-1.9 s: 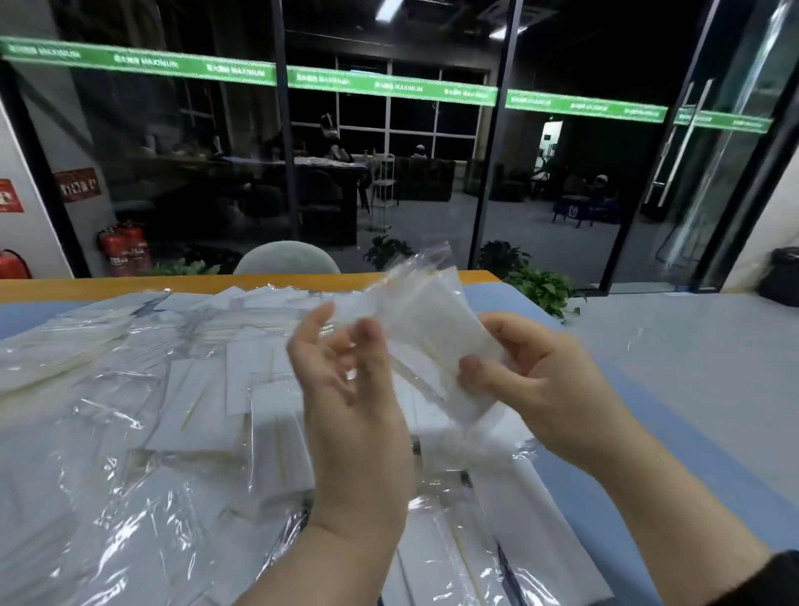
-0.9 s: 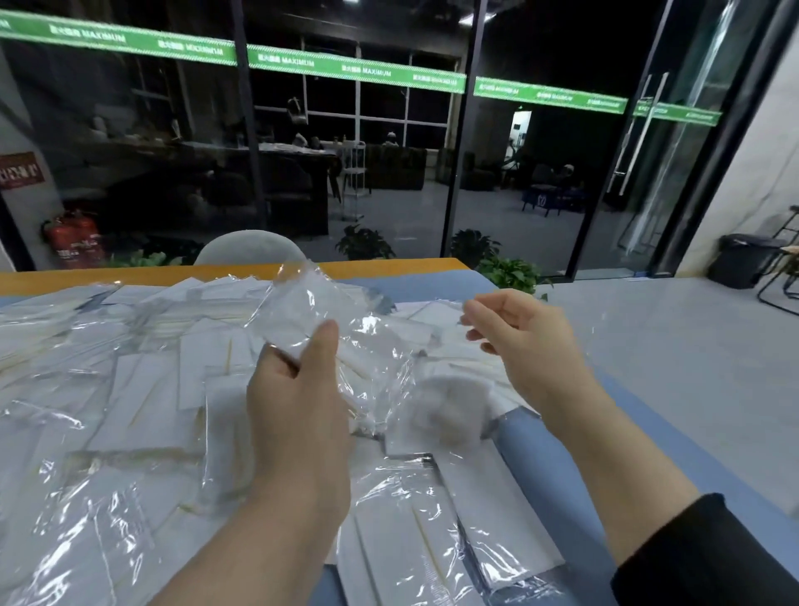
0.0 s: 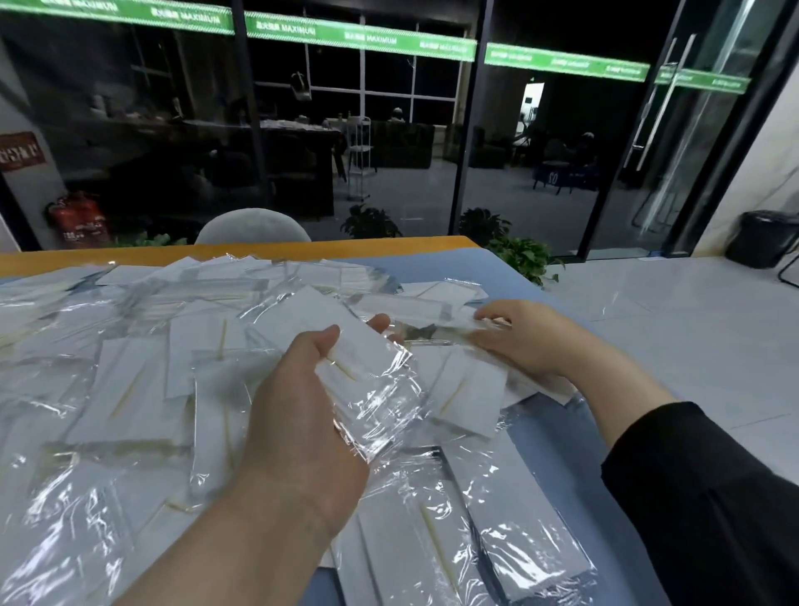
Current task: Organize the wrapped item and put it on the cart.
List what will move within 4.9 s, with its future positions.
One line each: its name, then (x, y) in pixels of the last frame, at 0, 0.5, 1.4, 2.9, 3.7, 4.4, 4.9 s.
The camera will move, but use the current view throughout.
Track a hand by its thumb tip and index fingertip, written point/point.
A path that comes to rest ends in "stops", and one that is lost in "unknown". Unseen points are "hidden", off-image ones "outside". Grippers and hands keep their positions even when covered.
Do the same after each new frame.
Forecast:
stack of wrapped napkin packets: (340, 362) (327, 351) (305, 302) (400, 374) (351, 326) (353, 345) (350, 359)
wrapped napkin packet: (499, 335) (510, 303) (364, 286) hidden hidden hidden hidden
wrapped napkin packet: hidden hidden hidden hidden hidden (532, 356) (524, 288)
left hand: (349, 327)/(394, 320) (340, 331)/(359, 318) (318, 264)/(326, 278) (319, 286)/(336, 281) (379, 313)/(380, 308) (374, 321)/(376, 309) (368, 330)/(378, 318)
right hand: (470, 333)/(474, 316) (515, 293)/(546, 304) (377, 344)/(369, 309) (420, 379)/(412, 357) (393, 366)/(384, 343) (497, 360)/(498, 322) (557, 284)/(546, 292)

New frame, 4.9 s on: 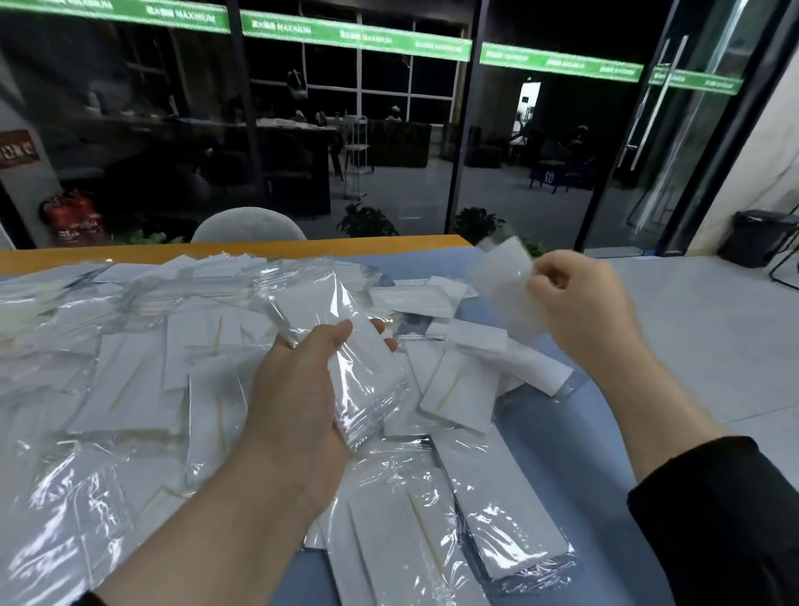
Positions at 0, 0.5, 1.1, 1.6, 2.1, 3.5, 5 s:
stack of wrapped napkin packets: (340, 352) (343, 353) (291, 321) (282, 318) (302, 326) (370, 329) (274, 270)
wrapped napkin packet: (509, 285) (387, 327) hidden hidden hidden hidden hidden
wrapped napkin packet with toothpick: (461, 390) (461, 390) (421, 385) (436, 324) (371, 290) hidden hidden
long wrapped napkin packet: (502, 502) (502, 502) (502, 502) (502, 502) (502, 502) (545, 477) hidden
left hand: (356, 325)/(367, 313) (351, 276)/(374, 294) (315, 306)/(305, 300) (304, 305)/(295, 302) (323, 284)/(327, 279) (393, 338)/(382, 319) (308, 264)/(275, 253)
right hand: (540, 281)/(530, 289) (401, 319)/(418, 331) (381, 417)/(423, 384) (468, 327)/(465, 344) (414, 308)/(402, 302) (508, 431)/(515, 411) (409, 554)/(448, 450)

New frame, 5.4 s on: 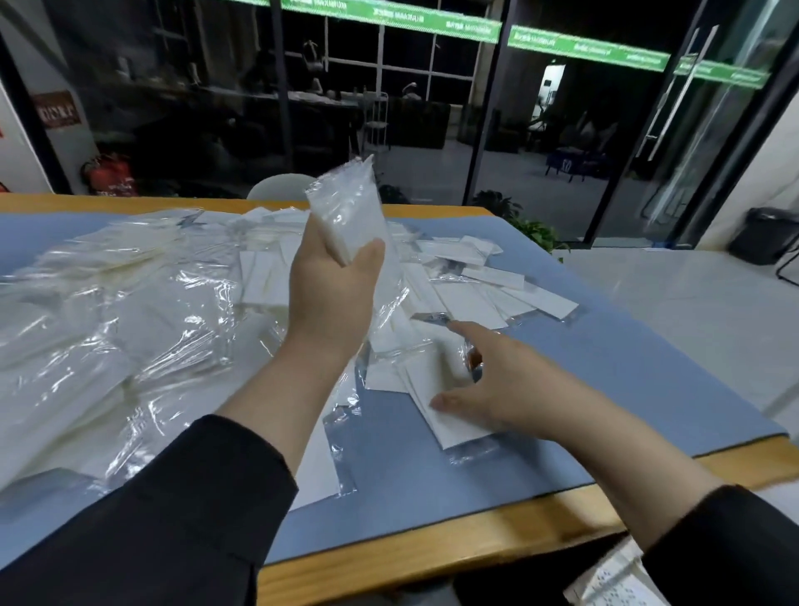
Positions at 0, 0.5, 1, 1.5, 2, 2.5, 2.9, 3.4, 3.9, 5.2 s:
stack of wrapped napkin packets: (356, 231) (357, 241) (367, 260) (359, 266) (352, 274) (386, 287) (467, 277) (560, 356) (564, 368) outside
small bunch of wrapped napkin packets: (447, 394) (520, 332) (457, 260) (458, 265) (459, 281) hidden hidden hidden hidden hidden
left hand: (382, 236)/(358, 248) (374, 248)/(352, 261) (392, 246)/(387, 241) (369, 231)/(368, 248) (353, 235)/(342, 251) (396, 254)/(389, 244) (387, 199)/(393, 201) (520, 307)/(527, 304) (551, 312)/(551, 325) outside
right hand: (427, 397)/(440, 317) (523, 331)/(511, 316) (459, 264)/(450, 254) (451, 274)/(442, 272) (460, 279)/(456, 268) (391, 279)/(385, 261) (465, 305)/(463, 258) (552, 378)/(557, 313) (576, 386)/(573, 344) outside

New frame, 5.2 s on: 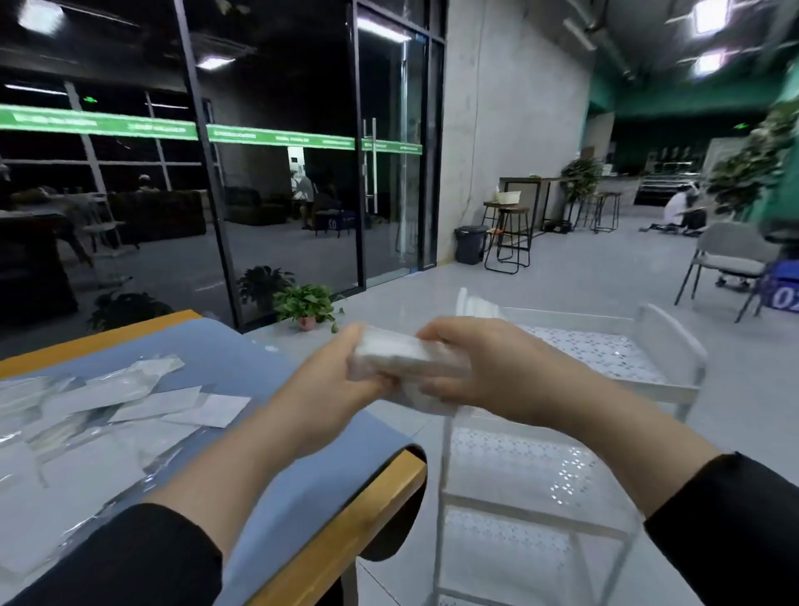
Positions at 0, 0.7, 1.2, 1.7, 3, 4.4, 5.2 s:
stack of wrapped napkin packets: (409, 365) (567, 320) (530, 333) (524, 334) (528, 332) hidden hidden
bundle of wrapped napkin packets: hidden hidden hidden hidden hidden (25, 528) (12, 491)
left hand: (386, 381)/(385, 358) (491, 304)/(489, 283) (506, 328)/(490, 330) (533, 346)/(503, 319) (541, 340)/(513, 317) outside outside
right hand: (422, 383)/(411, 345) (553, 308)/(575, 300) (531, 321)/(549, 319) (532, 323)/(535, 341) (549, 319)/(554, 340) outside/(2, 472) outside/(11, 456)

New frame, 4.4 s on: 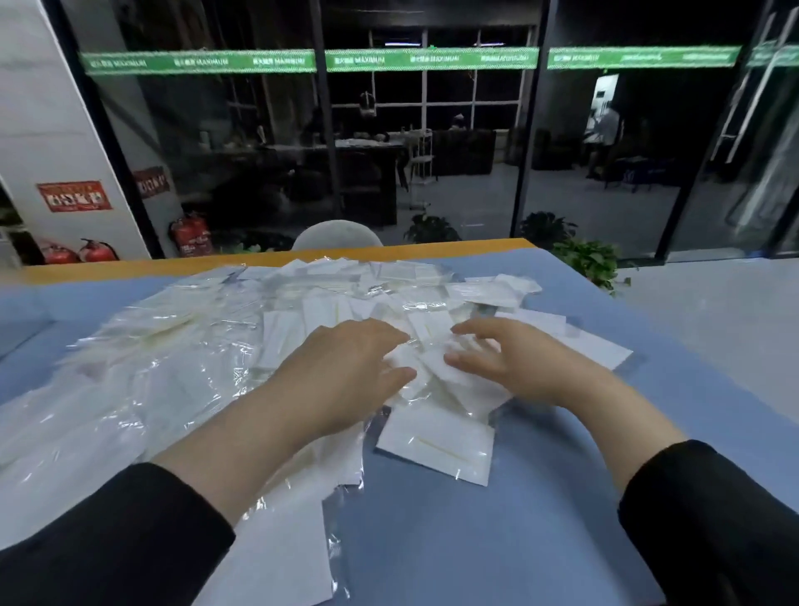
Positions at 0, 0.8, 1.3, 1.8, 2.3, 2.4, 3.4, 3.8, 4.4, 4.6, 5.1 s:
bundle of wrapped napkin packets: (468, 381) (445, 347) (444, 363) (441, 312) (375, 331) (381, 321) (372, 321) (357, 317) (369, 332) (385, 347) (380, 340)
wrapped napkin packet: hidden hidden hidden hidden hidden hidden (498, 369) (430, 300) hidden hidden hidden
left hand: (414, 359)/(413, 326) (379, 336)/(377, 305) (378, 353)/(374, 311) (336, 307)/(340, 278) (327, 278)/(342, 279) (337, 278)/(357, 304) (372, 320)/(362, 342) (364, 299)/(361, 324) (379, 322)/(374, 324) (395, 341)/(393, 335) (388, 331)/(386, 334)
right hand: (444, 359)/(450, 331) (418, 315)/(445, 319) (424, 328)/(422, 295) (445, 270)/(444, 276) (390, 296)/(393, 302) (392, 291)/(396, 289) (485, 360)/(476, 308) (440, 284)/(441, 247) (522, 315)/(537, 297) (536, 343)/(552, 311) (550, 322)/(545, 326)

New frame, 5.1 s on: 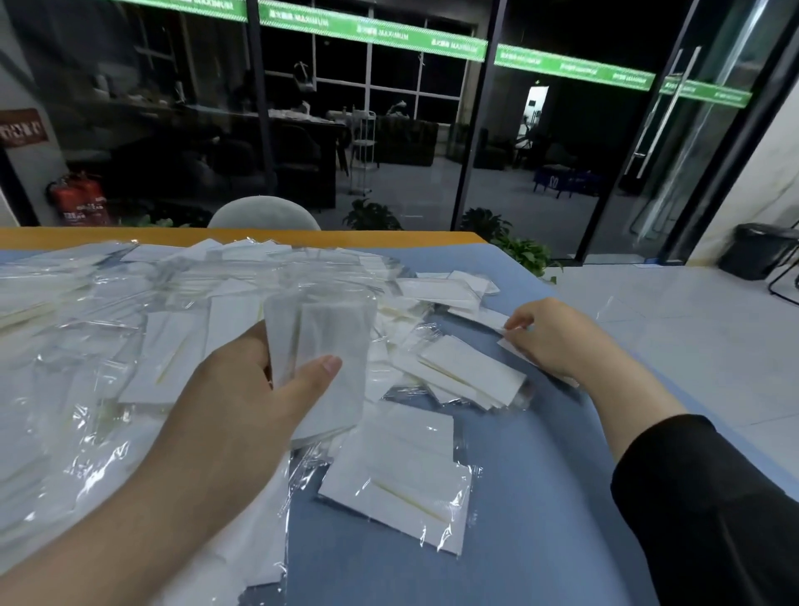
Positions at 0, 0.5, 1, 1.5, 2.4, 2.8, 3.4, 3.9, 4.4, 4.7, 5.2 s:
bundle of wrapped napkin packets: (318, 362) (297, 324) (303, 347) (297, 339) (304, 313) (285, 332) (321, 384) (328, 383) (328, 372) (317, 314) (342, 370)
wrapped napkin packet: (484, 321) (385, 269) hidden hidden hidden hidden hidden hidden hidden hidden hidden
few overlapping wrapped napkin packets: (468, 371) (468, 371) (433, 360) (436, 322) (366, 243) hidden hidden hidden hidden hidden hidden
left hand: (331, 350)/(327, 353) (312, 317)/(332, 309) (323, 340)/(263, 242) (308, 340)/(290, 292) (283, 301)/(294, 276) (281, 301)/(241, 248) (270, 283)/(286, 342) (305, 325)/(309, 340) (272, 282)/(276, 260) (327, 315)/(323, 313) (351, 378)/(316, 369)
right hand: (514, 330)/(508, 334) (439, 277)/(432, 296) (419, 405)/(430, 344) (477, 332)/(486, 340) (373, 293)/(348, 280) (308, 298)/(286, 305) (320, 420)/(329, 331) (326, 405)/(316, 301) (347, 373)/(347, 351) (338, 345)/(343, 315) (442, 516)/(440, 438)

